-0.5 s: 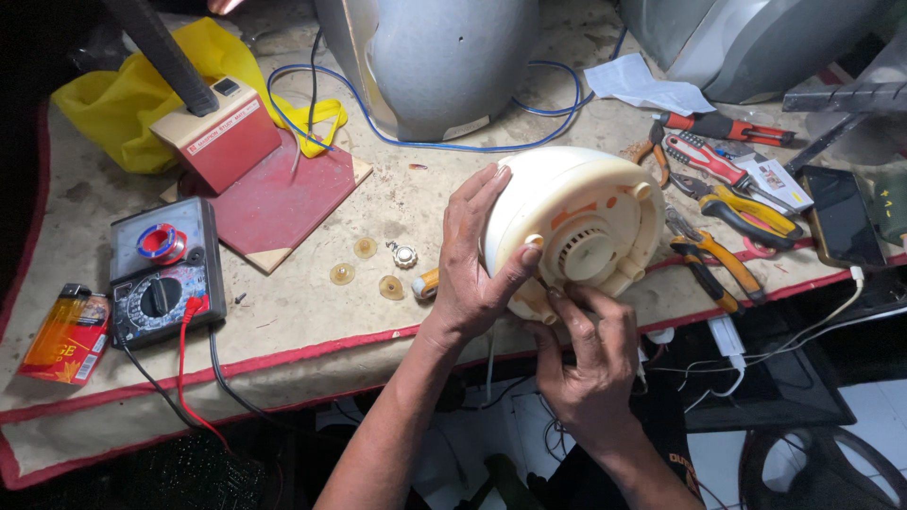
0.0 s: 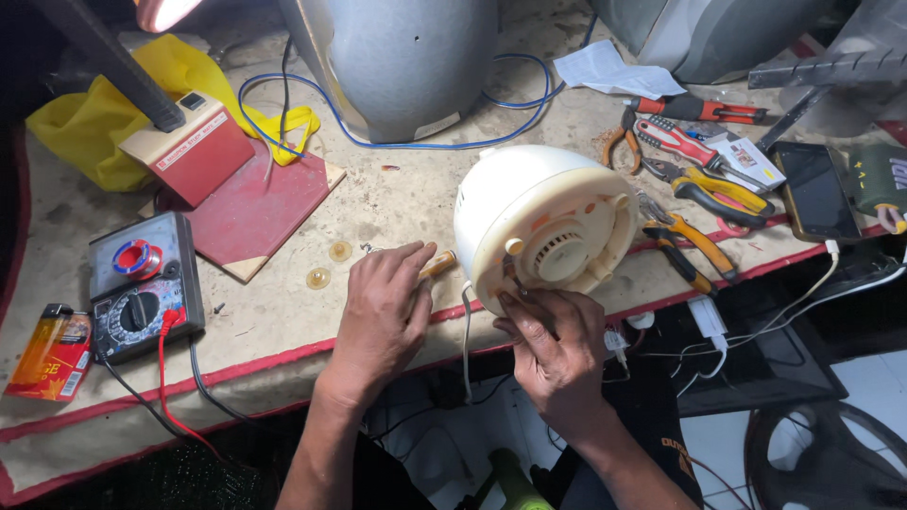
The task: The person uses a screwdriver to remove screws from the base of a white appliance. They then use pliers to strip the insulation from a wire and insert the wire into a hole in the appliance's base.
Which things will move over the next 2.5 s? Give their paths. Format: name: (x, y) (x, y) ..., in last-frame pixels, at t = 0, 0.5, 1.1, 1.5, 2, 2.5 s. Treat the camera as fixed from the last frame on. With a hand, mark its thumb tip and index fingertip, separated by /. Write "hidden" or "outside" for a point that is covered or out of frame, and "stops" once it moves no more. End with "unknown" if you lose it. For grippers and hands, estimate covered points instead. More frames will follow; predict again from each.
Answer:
white round appliance: (546, 227) (555, 232) (550, 235) (535, 233) (531, 232) (519, 233)
orange and white screwdriver: (438, 265) (383, 266) (578, 370) (551, 343) (540, 334) (521, 326)
left hand: (423, 298)/(435, 257) (392, 295)/(365, 258) (500, 336)/(434, 280) (498, 309)/(463, 220) (502, 289)/(464, 219) (495, 297)/(461, 223)
right hand: (506, 319)/(505, 302) (509, 338)/(521, 324) (575, 404)/(585, 358) (551, 370)/(564, 331) (543, 359)/(555, 324) (527, 342)/(539, 313)

